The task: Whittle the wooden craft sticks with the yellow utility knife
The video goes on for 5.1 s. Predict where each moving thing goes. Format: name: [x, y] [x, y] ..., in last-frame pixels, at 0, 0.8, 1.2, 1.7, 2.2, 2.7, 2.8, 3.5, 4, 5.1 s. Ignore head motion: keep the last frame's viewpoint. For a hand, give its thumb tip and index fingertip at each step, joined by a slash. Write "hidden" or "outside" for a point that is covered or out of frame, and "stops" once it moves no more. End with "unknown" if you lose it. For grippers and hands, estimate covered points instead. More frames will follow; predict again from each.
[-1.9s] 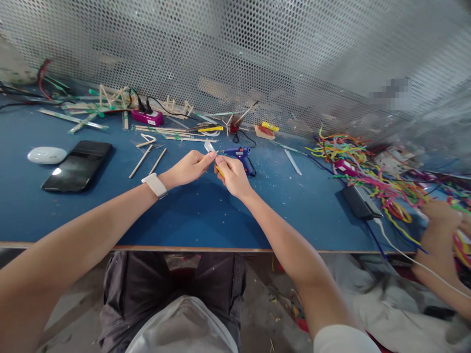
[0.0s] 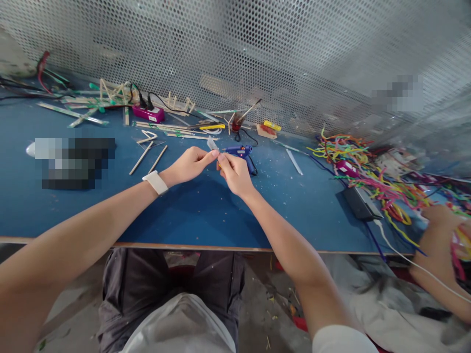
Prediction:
left hand: [222, 151]/[199, 168] [223, 150]/[199, 168] [225, 148]/[197, 166] [223, 149]/[207, 168] [221, 150]/[202, 166] [221, 150]/[206, 167] [222, 151]/[205, 168] [223, 148]/[207, 167] stops

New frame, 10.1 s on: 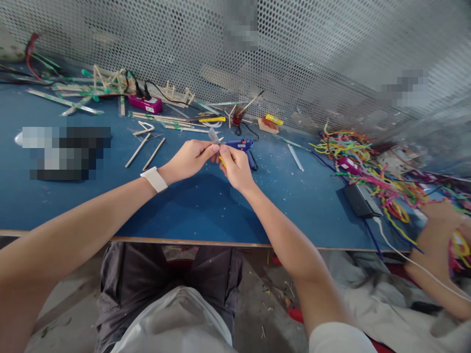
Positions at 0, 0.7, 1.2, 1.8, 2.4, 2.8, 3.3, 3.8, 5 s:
left hand: [222, 145]/[213, 162] [221, 144]/[205, 163] [223, 143]/[201, 163] [221, 144]/[211, 162] [218, 145]/[212, 160] [219, 143]/[209, 161] [223, 143]/[202, 161] [222, 143]/[203, 162] [211, 140]/[211, 158]

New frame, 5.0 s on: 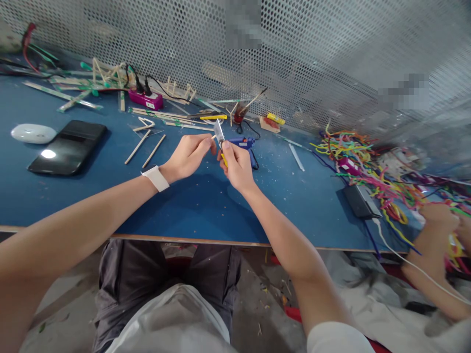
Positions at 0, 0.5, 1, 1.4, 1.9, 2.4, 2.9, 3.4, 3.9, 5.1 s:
left hand: [213, 137]/[212, 156] [217, 141]/[213, 156] [225, 140]/[203, 155] [225, 139]/[206, 157] [226, 139]/[208, 159] [224, 139]/[205, 159] [212, 143]/[210, 158] [211, 143]/[213, 154] [215, 145]/[205, 154] [217, 140]/[201, 155]

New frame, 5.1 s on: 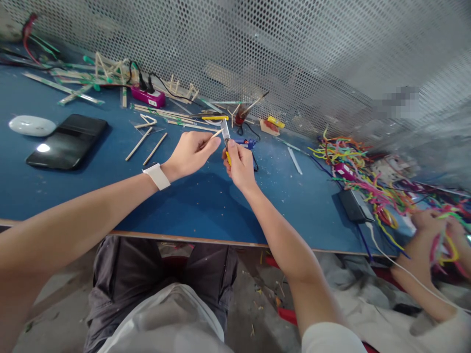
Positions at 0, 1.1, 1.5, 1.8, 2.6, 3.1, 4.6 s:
left hand: [219, 140]/[203, 154] [214, 140]/[211, 148] [220, 141]/[206, 150] [223, 141]/[205, 152] [229, 139]/[211, 154] [225, 140]/[209, 154] [228, 140]/[217, 158]

